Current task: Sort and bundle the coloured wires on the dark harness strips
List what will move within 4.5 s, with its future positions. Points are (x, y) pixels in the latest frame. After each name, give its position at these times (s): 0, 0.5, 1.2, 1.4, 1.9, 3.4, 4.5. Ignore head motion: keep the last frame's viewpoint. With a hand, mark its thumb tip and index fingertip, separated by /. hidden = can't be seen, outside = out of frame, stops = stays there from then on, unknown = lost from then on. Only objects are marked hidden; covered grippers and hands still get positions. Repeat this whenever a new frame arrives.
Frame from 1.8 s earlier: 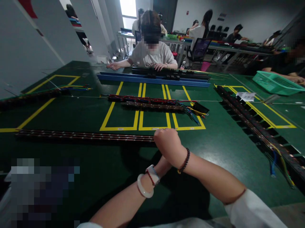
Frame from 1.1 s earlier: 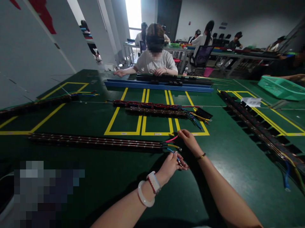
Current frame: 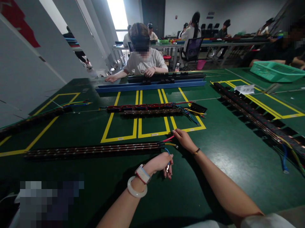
left hand: (174, 156)/(174, 163) (176, 155)/(181, 159) (176, 155)/(179, 157) (176, 154)/(178, 156) (171, 146)/(182, 156) (175, 150)/(179, 153) (173, 148)/(178, 155)
right hand: (172, 132)/(176, 138) (172, 134)/(169, 130) (174, 141)/(169, 133) (173, 143)/(169, 133) (172, 148)/(176, 150) (177, 156)/(171, 152) (159, 126)/(165, 129)

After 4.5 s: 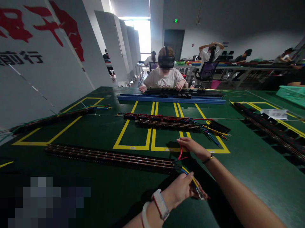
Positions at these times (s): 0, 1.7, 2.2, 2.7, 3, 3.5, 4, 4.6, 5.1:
long dark harness strip with red, yellow and blue wires: (112, 157) (111, 161) (113, 163) (120, 163) (123, 164) (123, 167) (123, 173) (120, 165) (126, 163)
left hand: (192, 171)/(198, 181) (195, 179)/(199, 181) (194, 174)/(199, 182) (191, 174)/(197, 179) (195, 173)/(195, 183) (196, 186)/(189, 196) (193, 194)/(190, 210) (124, 180)/(123, 178) (133, 178)/(130, 171)
right hand: (177, 140)/(182, 145) (173, 165)/(174, 168) (198, 140)/(197, 142) (191, 147)/(191, 152) (190, 147)/(192, 153) (190, 147)/(191, 152) (196, 145)/(193, 149) (165, 177)/(165, 159) (174, 162)/(179, 155)

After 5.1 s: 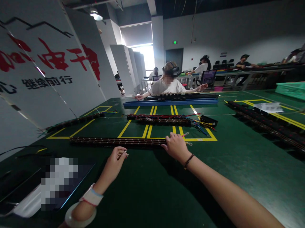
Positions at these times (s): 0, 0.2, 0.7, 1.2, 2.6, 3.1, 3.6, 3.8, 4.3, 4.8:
long dark harness strip with red, yellow and blue wires: (123, 142) (137, 133) (163, 125) (163, 124) (157, 125) stops
short dark harness strip with yellow, green and blue wires: (262, 128) (262, 128) (262, 128) (262, 128) (271, 133) (276, 126) (278, 96) (228, 107) (153, 136) (125, 144)
left hand: (127, 151)/(126, 150) (135, 154)/(134, 150) (140, 156)/(141, 152) (159, 158)/(160, 156) (169, 167)/(172, 168) (169, 167)/(171, 168) (169, 166)/(171, 168) (169, 167)/(171, 169) (167, 170)/(172, 170) (167, 180)/(172, 179)
right hand: (162, 145)/(168, 141) (178, 133)/(182, 130) (199, 128)/(203, 125) (204, 124)/(206, 123) (276, 142)/(296, 148) (292, 133)/(303, 129) (289, 102)/outside (242, 116)/(257, 109) (164, 139)/(167, 133) (135, 150)/(140, 143)

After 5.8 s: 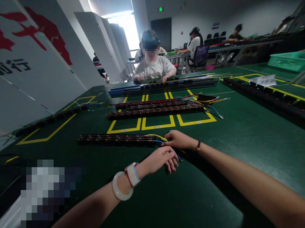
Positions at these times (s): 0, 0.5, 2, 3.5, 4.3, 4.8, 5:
short dark harness strip with yellow, green and blue wires: (119, 139) (117, 140) (114, 140) (114, 141) (113, 141) (112, 141) (109, 141)
left hand: (176, 153)/(178, 160) (164, 141)/(174, 145) (162, 142)/(164, 143) (163, 142)/(168, 147) (163, 142)/(171, 142) (164, 143)/(170, 147) (163, 143)/(169, 148)
right hand: (163, 146)/(167, 146) (163, 143)/(163, 146) (167, 149)/(163, 146) (162, 127)/(159, 126) (176, 155)/(182, 157) (168, 130)/(169, 130) (142, 130)/(142, 129)

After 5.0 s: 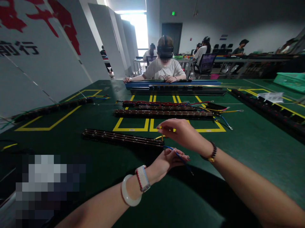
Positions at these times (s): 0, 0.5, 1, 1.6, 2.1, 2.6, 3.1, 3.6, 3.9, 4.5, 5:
left hand: (178, 148)/(182, 154) (178, 149)/(184, 154) (177, 149)/(183, 155) (174, 156)/(168, 168) (166, 155)/(159, 162) (159, 144)/(149, 142) (165, 142)/(161, 142) (175, 156)/(169, 164) (177, 147)/(181, 157) (175, 148)/(181, 151) (174, 147)/(177, 156)
right hand: (159, 132)/(158, 131) (152, 129)/(150, 127) (176, 137)/(174, 135) (177, 135)/(177, 136) (177, 136)/(177, 136) (177, 136)/(177, 136) (176, 138)/(175, 138) (178, 152)/(181, 155) (175, 152)/(179, 157) (177, 154)/(177, 156) (179, 134)/(177, 134)

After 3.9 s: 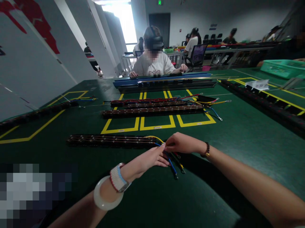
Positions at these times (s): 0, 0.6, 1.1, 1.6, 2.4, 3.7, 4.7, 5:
left hand: (166, 145)/(171, 154) (165, 145)/(171, 147) (163, 145)/(167, 153) (165, 145)/(169, 154) (165, 146)/(172, 148) (166, 146)/(172, 156) (159, 153)/(152, 165) (158, 156)/(152, 163)
right hand: (165, 150)/(170, 154) (168, 151)/(168, 153) (169, 131)/(167, 131) (167, 130)/(165, 128) (172, 157)/(180, 160) (138, 127)/(138, 128) (166, 137)/(167, 136) (166, 137)/(167, 136)

